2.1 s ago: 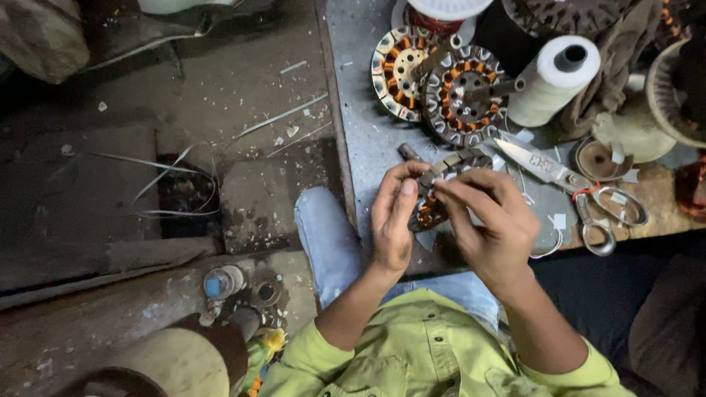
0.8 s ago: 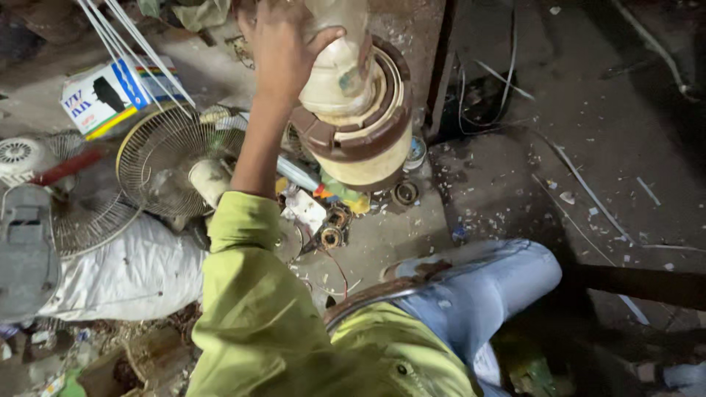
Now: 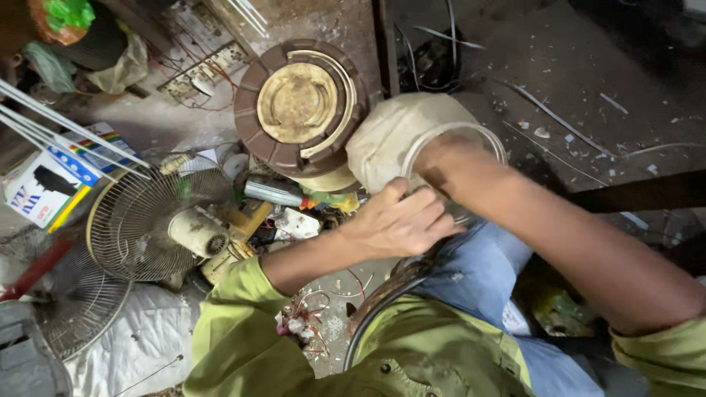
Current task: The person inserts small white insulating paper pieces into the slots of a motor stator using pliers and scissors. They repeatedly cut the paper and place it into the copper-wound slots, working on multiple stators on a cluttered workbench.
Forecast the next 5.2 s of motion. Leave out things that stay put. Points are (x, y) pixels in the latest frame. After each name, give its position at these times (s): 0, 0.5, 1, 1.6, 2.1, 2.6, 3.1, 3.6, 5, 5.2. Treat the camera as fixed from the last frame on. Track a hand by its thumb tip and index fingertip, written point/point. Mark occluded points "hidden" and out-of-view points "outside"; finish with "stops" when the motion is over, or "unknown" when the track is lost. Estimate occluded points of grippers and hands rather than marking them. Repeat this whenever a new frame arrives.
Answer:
translucent plastic jar: (419, 149) (437, 150) hidden hidden hidden hidden (357, 125) stops
bunch of white paper pieces: hidden (463, 157) outside outside stops
left hand: (457, 225)/(432, 219) (473, 225)/(448, 214) (510, 229)/(511, 216) (485, 219)/(508, 201) outside outside outside outside outside outside
right hand: (431, 173)/(421, 167) (480, 168)/(458, 148) outside outside outside outside outside outside outside outside

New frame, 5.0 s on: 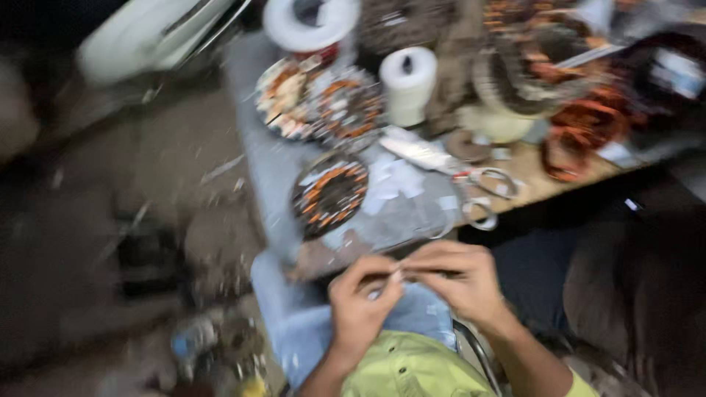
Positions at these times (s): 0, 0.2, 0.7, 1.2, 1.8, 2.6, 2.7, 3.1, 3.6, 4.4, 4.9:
dark copper-wound stator with shaft: (331, 193) (331, 193) (331, 193) (331, 204) (349, 211) (361, 209) (361, 208) (360, 194) (328, 195) (333, 192) (333, 192)
small white paper piece: (397, 268) (371, 279) (411, 238) (344, 218) (328, 217) hidden hidden hidden hidden hidden hidden
small white paper piece: hidden hidden hidden hidden hidden hidden hidden hidden hidden (386, 209) (394, 240)
left hand: (396, 279)/(391, 271) (367, 285)/(361, 280) (276, 246)/(248, 231) (295, 226)/(294, 206) (321, 236)/(313, 218) (333, 234)/(327, 212) (335, 230)/(328, 208) (336, 218)/(326, 190) (303, 184)/(298, 173) (364, 243)/(348, 224) (384, 245)/(384, 234)
right hand: (416, 274)/(408, 263) (397, 285)/(385, 273) (420, 242)/(420, 228) (353, 224)/(354, 212) (333, 228)/(339, 209) (356, 223)/(361, 176) (354, 218)/(361, 174) (359, 205)/(369, 160) (406, 190)/(407, 177) (412, 219)/(400, 207) (475, 212)/(461, 156)

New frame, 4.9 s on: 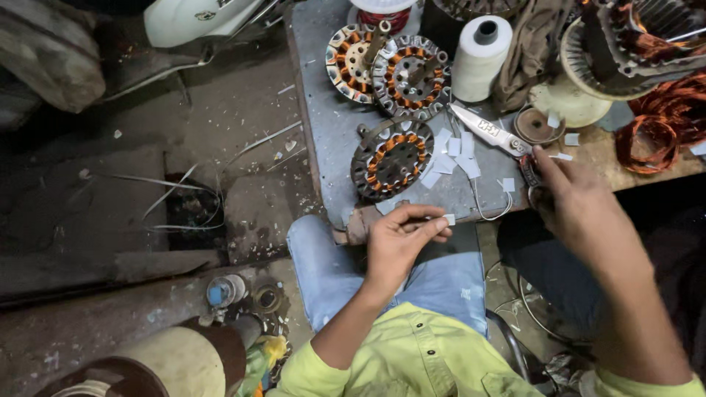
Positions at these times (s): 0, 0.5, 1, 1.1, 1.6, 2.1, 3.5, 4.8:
dark copper-wound stator with shaft: (392, 159) (392, 159) (392, 159) (392, 159) (392, 159) (392, 159) (393, 181) (383, 180)
large steel scissors: (520, 148) (476, 248) (441, 251) (442, 253) (522, 168) (506, 157) stops
small white paper piece: (448, 219) (430, 202) (413, 210) (415, 215) (444, 241) (479, 248) (392, 196) hidden
left hand: (437, 223)/(438, 212) (423, 210)/(425, 194) (417, 217)/(414, 189) (419, 218)/(417, 191) (436, 241)/(439, 230) (462, 263)/(457, 238) (373, 199)/(369, 183) (367, 161)/(365, 150)
right hand: (541, 205)/(539, 142) (460, 284)/(479, 243) (421, 293)/(434, 257) (422, 293)/(434, 261) (540, 212)/(540, 164) (483, 252)/(480, 240) (404, 201)/(406, 190) (468, 175)/(469, 163)

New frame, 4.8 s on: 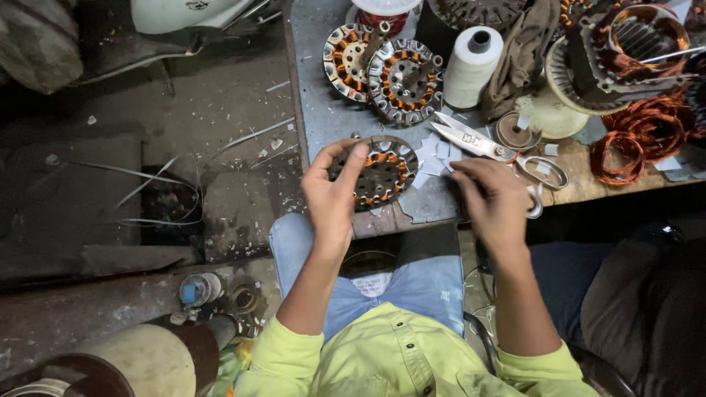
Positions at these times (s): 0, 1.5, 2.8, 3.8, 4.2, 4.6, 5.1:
dark copper-wound stator with shaft: (375, 173) (382, 163) (382, 163) (382, 163) (382, 163) (382, 163) (395, 172)
large steel scissors: (501, 152) (505, 151) (494, 204) (505, 145) stops
small white paper piece: (450, 167) (422, 224) (423, 210) (427, 246) (415, 237) (463, 217) (411, 183)
left hand: (362, 151)/(361, 140) (419, 222)/(419, 212) (419, 215)/(425, 203) (425, 248)/(423, 238) (408, 243)/(403, 237) (347, 158)/(329, 137) (381, 178)/(378, 163)
right hand: (460, 172)/(461, 161) (530, 188)/(525, 138) (469, 245)/(494, 200) (441, 255)/(438, 239) (439, 260)/(434, 240) (472, 228)/(481, 215) (417, 192)/(424, 181)

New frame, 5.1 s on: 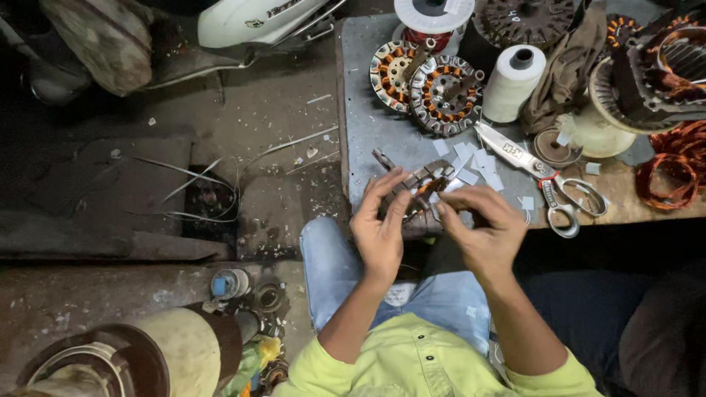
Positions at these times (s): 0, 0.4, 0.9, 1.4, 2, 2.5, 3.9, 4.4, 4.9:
dark copper-wound stator with shaft: (419, 187) (415, 196) (430, 230) (399, 187) (402, 184) (405, 176) stops
large steel scissors: (538, 169) (538, 169) (538, 169) (538, 169) (538, 169) (538, 169) (460, 256) (458, 262) (532, 172)
small white paper piece: (435, 198) (422, 191) hidden hidden hidden hidden hidden hidden hidden
small white paper piece: hidden hidden hidden hidden (451, 198) (471, 226) (441, 214) (438, 221) (454, 234)
left hand: (406, 193)/(403, 178) (411, 207)/(407, 191) (429, 245)/(419, 214) (370, 169)/(381, 161) (393, 173)/(388, 158) (449, 226)/(438, 199) (442, 216)/(443, 194) (441, 223)/(441, 200) (445, 232)/(449, 227)
right hand: (441, 207)/(448, 197) (424, 205)/(435, 195) (442, 240)/(470, 180) (447, 176)/(428, 145) (456, 229)/(457, 206) (485, 229)/(487, 220) (445, 306)/(459, 251) (437, 300)/(451, 270) (530, 213)/(549, 163)

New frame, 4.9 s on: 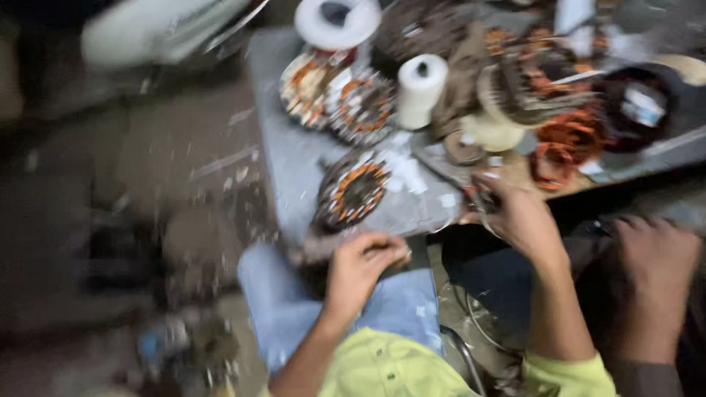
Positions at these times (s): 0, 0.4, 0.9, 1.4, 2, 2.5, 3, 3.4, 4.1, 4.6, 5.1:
dark copper-wound stator with shaft: (353, 191) (353, 191) (353, 191) (353, 191) (365, 219) (367, 223) (381, 252) (382, 256) (347, 216) (356, 210) (356, 210)
small white paper piece: (405, 254) (402, 269) (386, 275) (420, 255) (381, 216) (373, 218) hidden hidden hidden hidden hidden
small white paper piece: hidden hidden hidden hidden hidden hidden hidden hidden hidden (420, 256) (417, 239)
left hand: (396, 253)/(399, 247) (389, 264)/(396, 259) (374, 276)/(370, 270) (347, 230)/(320, 215) (351, 232)/(346, 213) (362, 243)/(354, 221) (370, 269)/(369, 247) (370, 275)/(370, 254) (320, 215)/(318, 198) (412, 264)/(407, 248) (412, 246)/(411, 233)
right hand: (468, 222)/(477, 174) (416, 277)/(419, 252) (405, 281)/(403, 267) (429, 265)/(435, 250) (389, 225)/(395, 213) (379, 225)/(392, 210) (390, 260)/(416, 196) (394, 261)/(420, 214) (409, 244)/(397, 216) (443, 258)/(437, 246) (491, 225)/(489, 176)

